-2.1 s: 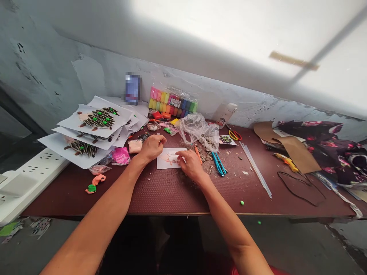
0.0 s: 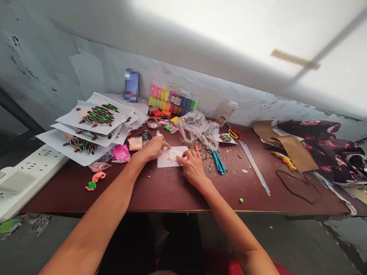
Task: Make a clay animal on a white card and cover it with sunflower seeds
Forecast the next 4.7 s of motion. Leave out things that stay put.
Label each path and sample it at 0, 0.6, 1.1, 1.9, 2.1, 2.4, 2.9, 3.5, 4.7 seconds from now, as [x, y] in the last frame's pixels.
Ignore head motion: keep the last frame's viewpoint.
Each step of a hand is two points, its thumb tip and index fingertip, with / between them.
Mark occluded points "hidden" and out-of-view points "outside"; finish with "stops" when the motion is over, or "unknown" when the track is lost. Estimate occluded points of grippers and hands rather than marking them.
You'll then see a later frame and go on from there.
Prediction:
right hand: [183, 160]/[175, 159] [185, 161]/[176, 162] [187, 161]/[180, 158] [175, 163]/[173, 160] [174, 163]/[170, 160] [176, 165]/[173, 164] [173, 166]/[169, 162] stops

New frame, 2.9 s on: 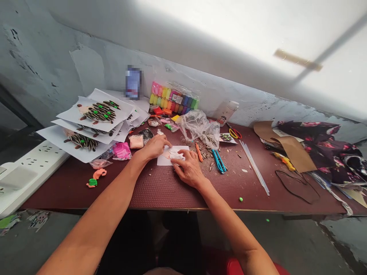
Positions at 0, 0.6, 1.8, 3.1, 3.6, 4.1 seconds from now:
right hand: [173, 164]/[169, 161] [172, 164]/[169, 159] [172, 165]/[170, 159] [168, 164]/[167, 158] [173, 166]/[171, 159] [178, 165]/[177, 160]

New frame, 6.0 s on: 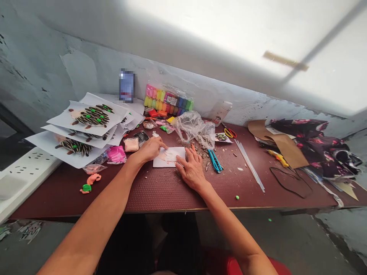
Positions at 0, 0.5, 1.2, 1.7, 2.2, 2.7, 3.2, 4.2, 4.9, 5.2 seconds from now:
right hand: [176, 164]/[176, 157] [182, 158]/[178, 154] [183, 156]/[174, 152] [183, 154]/[173, 149] [175, 152]/[168, 153] [171, 154]/[164, 152] [177, 155]/[169, 153] [179, 155]/[170, 151] [182, 156]/[172, 155] [180, 157]/[169, 156]

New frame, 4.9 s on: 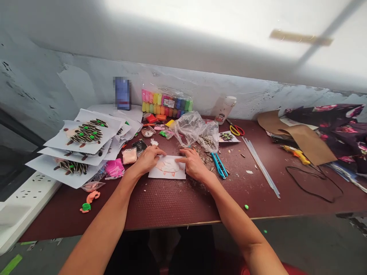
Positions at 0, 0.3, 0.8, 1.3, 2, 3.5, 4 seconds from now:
right hand: [183, 163]/[173, 162] [181, 164]/[170, 163] [181, 163]/[172, 163] [183, 161]/[173, 160] [181, 161]/[172, 162] [170, 164]/[170, 160] [168, 164]/[165, 158]

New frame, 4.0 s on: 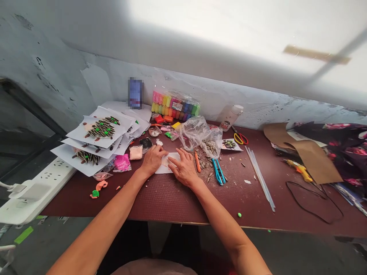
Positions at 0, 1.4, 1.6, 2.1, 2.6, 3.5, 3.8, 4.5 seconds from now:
right hand: [169, 164]/[168, 158] [169, 167]/[169, 163] [168, 168]/[168, 163] [165, 171]/[166, 166] [164, 172]/[165, 167] [168, 169]/[169, 165] [165, 172]/[164, 167] [171, 167]/[172, 164]

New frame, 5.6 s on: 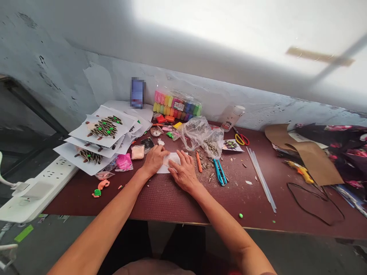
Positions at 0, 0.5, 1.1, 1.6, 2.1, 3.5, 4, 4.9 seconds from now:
left hand: [164, 153]/[169, 153] [164, 153]/[169, 154] [163, 150]/[169, 152] [163, 150]/[169, 152] [163, 150]/[169, 151] [163, 150]/[168, 152] [167, 146]/[171, 148] [164, 152]/[171, 153]
right hand: [169, 168]/[168, 161] [169, 165]/[169, 159] [182, 161]/[180, 158] [173, 168]/[172, 163] [171, 168]/[171, 161] [177, 166]/[177, 160] [191, 161]/[184, 155] [186, 165]/[177, 163]

